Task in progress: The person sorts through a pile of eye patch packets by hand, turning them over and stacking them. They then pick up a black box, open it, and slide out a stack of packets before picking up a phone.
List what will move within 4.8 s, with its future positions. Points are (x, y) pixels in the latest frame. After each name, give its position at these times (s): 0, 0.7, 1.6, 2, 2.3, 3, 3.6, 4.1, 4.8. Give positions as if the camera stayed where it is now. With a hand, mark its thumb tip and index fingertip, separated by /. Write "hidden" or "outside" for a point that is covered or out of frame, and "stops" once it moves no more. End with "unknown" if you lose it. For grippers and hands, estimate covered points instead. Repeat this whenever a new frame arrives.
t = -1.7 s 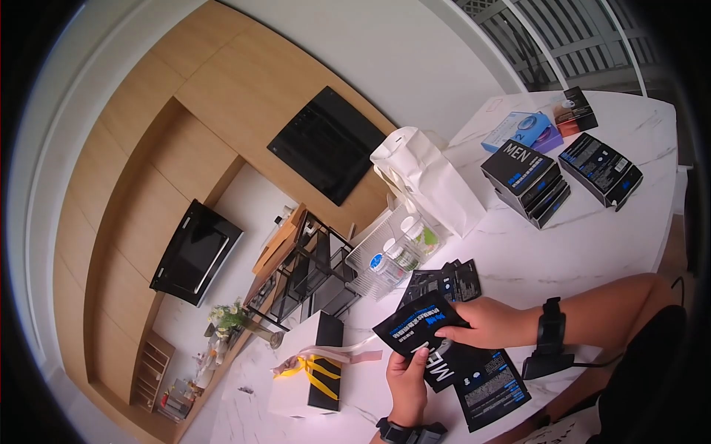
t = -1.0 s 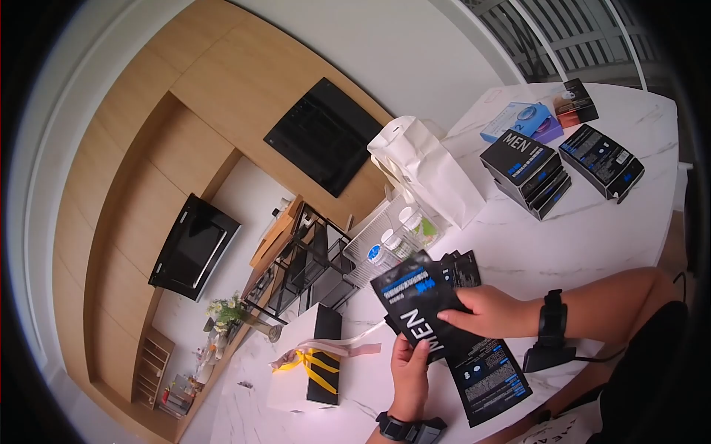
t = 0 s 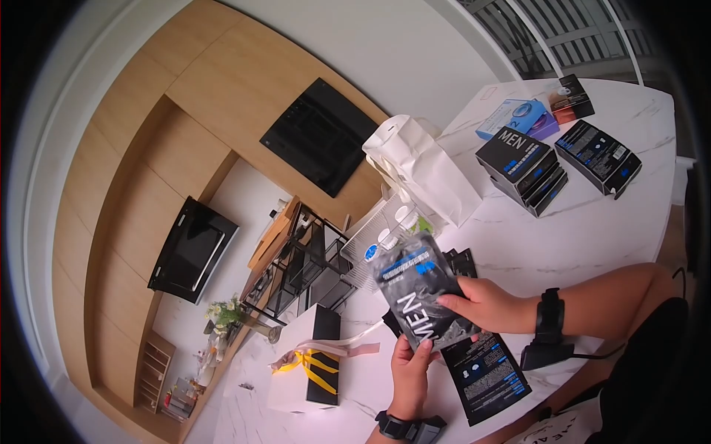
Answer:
black MEN eye patch packet: (422, 294) (406, 298) (452, 355) (449, 344) (456, 353) (448, 346) (437, 340) (434, 335) (421, 329)
left hand: (425, 339)/(423, 330) (422, 340)/(417, 334) (426, 343)/(432, 328) (427, 341)/(429, 328) (410, 339)/(415, 328) (421, 342)/(422, 330) (416, 347)/(411, 331) (416, 346)/(408, 329) (421, 343)/(412, 328)
right hand: (440, 303)/(441, 299) (436, 340)/(448, 334) (451, 313)/(431, 316) (440, 303)/(443, 310) (440, 327)/(440, 319) (441, 313)/(442, 301) (441, 321)/(450, 312) stops

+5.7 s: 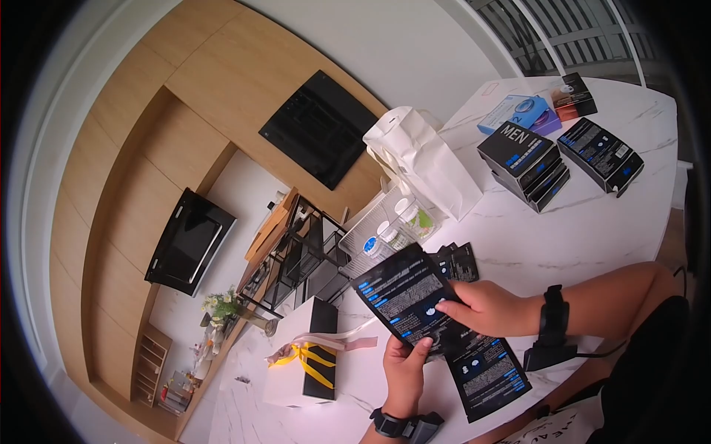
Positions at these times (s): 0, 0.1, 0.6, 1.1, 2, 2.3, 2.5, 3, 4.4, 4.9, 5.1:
black MEN eye patch packet: (416, 302) (412, 302) (412, 306) (411, 317) (474, 369) (427, 396) stops
black MEN eye patch packet: (459, 264) (459, 264) (459, 264) (459, 264) (459, 264) (459, 264) (435, 282) (429, 282) (420, 367) (422, 367) (422, 359)
left hand: (426, 338)/(417, 323) (429, 341)/(418, 324) (432, 346)/(421, 325) (397, 329)/(416, 319) (447, 348)/(446, 331) (450, 345)/(443, 328) (451, 344)/(444, 328) (433, 333)/(429, 320) (428, 336)/(435, 331) (433, 339)/(437, 332) (423, 342)/(432, 337)
right hand: (441, 308)/(447, 302) (441, 309)/(445, 302) (441, 311)/(444, 298) (451, 311)/(442, 302) (469, 308)/(459, 317) (465, 302)/(452, 281) (471, 300)/(459, 281) (462, 263)/(463, 260) (441, 310)/(446, 308) (441, 315)/(445, 310) (438, 300)/(446, 300)

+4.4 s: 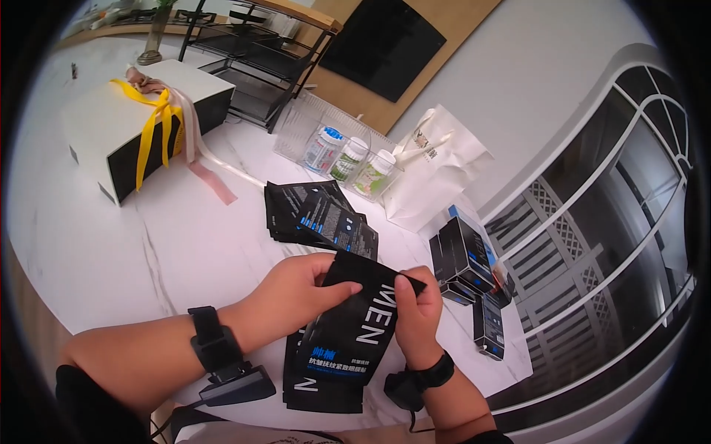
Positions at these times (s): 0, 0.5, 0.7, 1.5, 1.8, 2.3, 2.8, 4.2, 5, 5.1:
black MEN eye patch packet: (350, 320) (350, 321) (364, 315) (381, 269) (388, 270) (402, 251) (408, 238) (429, 230) (358, 307) (358, 297)
left hand: (356, 287)/(353, 286) (357, 296)/(356, 289) (371, 294)/(364, 294) (365, 286)/(348, 275) (372, 295)/(363, 285) (365, 296)/(341, 293) (368, 297)/(347, 294) (357, 294)/(356, 285) (365, 287)/(370, 275) (363, 287)/(360, 271)
right hand: (395, 280)/(396, 283) (399, 286)/(402, 286) (404, 270)/(402, 277) (396, 288)/(400, 267) (401, 282)/(402, 260) (421, 274)/(419, 250) (396, 280)/(406, 254) (400, 295)/(413, 265) (428, 270)/(421, 248) (432, 270)/(414, 249)

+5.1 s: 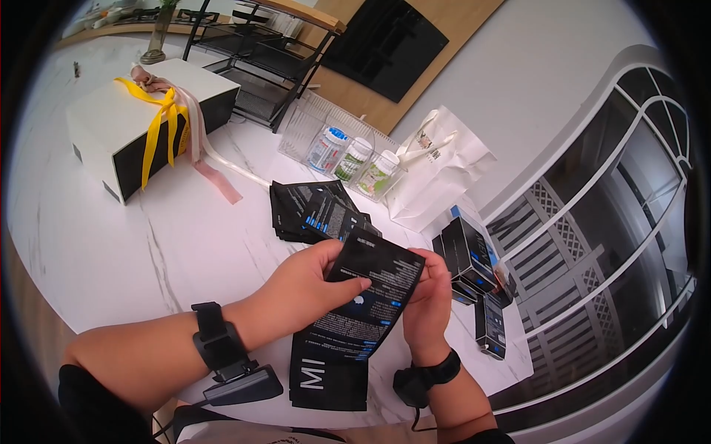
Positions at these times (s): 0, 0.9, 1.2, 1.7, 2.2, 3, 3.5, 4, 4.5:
black MEN eye patch packet: (364, 295) (366, 305) (369, 305) (378, 283) (388, 280) (399, 255) (409, 263) (426, 257) (423, 254)
left hand: (369, 285)/(366, 270) (366, 285)/(358, 276) (365, 286)/(357, 279) (370, 263)/(356, 264) (371, 286)/(358, 286) (360, 283)/(350, 275) (359, 280)/(347, 276) (363, 295)/(353, 288) (373, 318)/(367, 309)
right hand: (436, 269)/(419, 248) (398, 291)/(408, 285) (398, 296)/(410, 291) (400, 281)/(400, 263) (405, 277)/(411, 261) (405, 274)/(407, 251) (406, 285)/(411, 260) (425, 280)/(433, 254) (422, 277)/(431, 254)

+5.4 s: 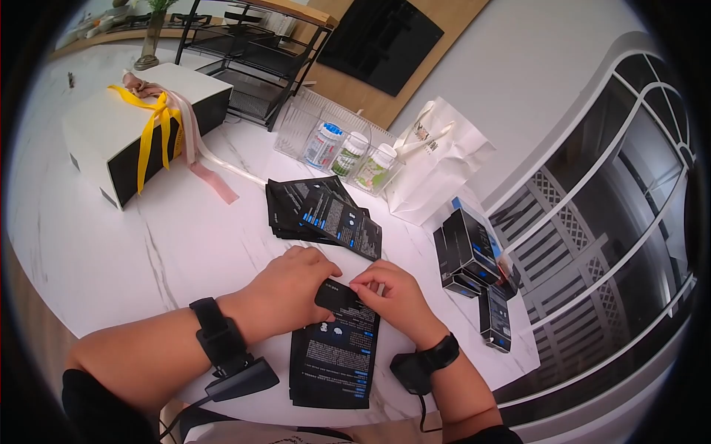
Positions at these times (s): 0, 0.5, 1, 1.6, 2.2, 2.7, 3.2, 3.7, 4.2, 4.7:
black MEN eye patch packet: (339, 342) (340, 369) stops
black MEN eye patch packet: (342, 224) (347, 220) (355, 225) (362, 302) (368, 300) (379, 296) (374, 274) (381, 278) (385, 240) (395, 250)
left hand: (328, 314)/(336, 274) (330, 325)/(339, 292) (351, 257)/(338, 220) (355, 271)/(353, 266) (368, 280)/(361, 273) (375, 295)/(368, 282) (359, 272)/(354, 267) (371, 276)/(364, 272) (358, 271)/(351, 264) (370, 278)/(365, 270)
right hand: (360, 288)/(359, 278) (368, 272)/(365, 250) (400, 264)/(402, 240) (391, 270)/(386, 253) (397, 281)/(397, 272) (412, 265)/(408, 251) (391, 286)/(398, 280) (401, 276)/(406, 268) (405, 273)/(406, 258) (411, 274)/(415, 266)

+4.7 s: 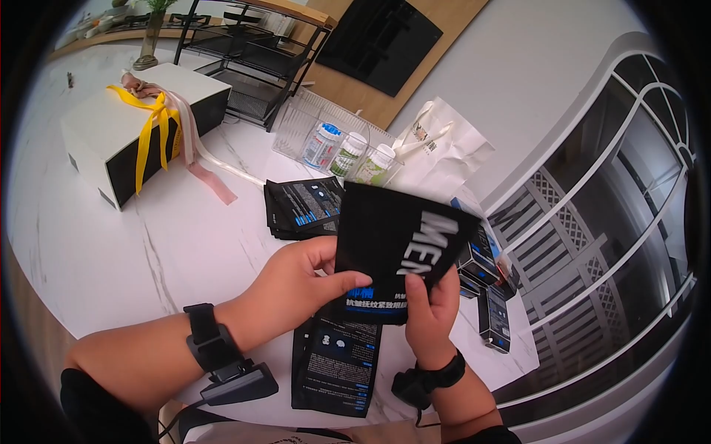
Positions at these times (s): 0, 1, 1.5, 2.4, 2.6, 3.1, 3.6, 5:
black MEN eye patch packet: (394, 251) (375, 215) (395, 291) (377, 319) (380, 319) (381, 300) (379, 281) (375, 265)
left hand: (369, 279)/(364, 271) (358, 285)/(353, 275) (322, 216)/(353, 260) (358, 274)/(360, 257) (361, 277)/(364, 258) (360, 288)/(359, 271) (357, 279)/(356, 256) (351, 281)/(351, 254)
right hand: (411, 275)/(414, 266) (406, 283)/(411, 275) (415, 297)/(435, 280) (412, 291)/(408, 281) (416, 293)/(411, 282) (420, 273)/(412, 264) (407, 290)/(406, 285) (417, 295)/(408, 288)

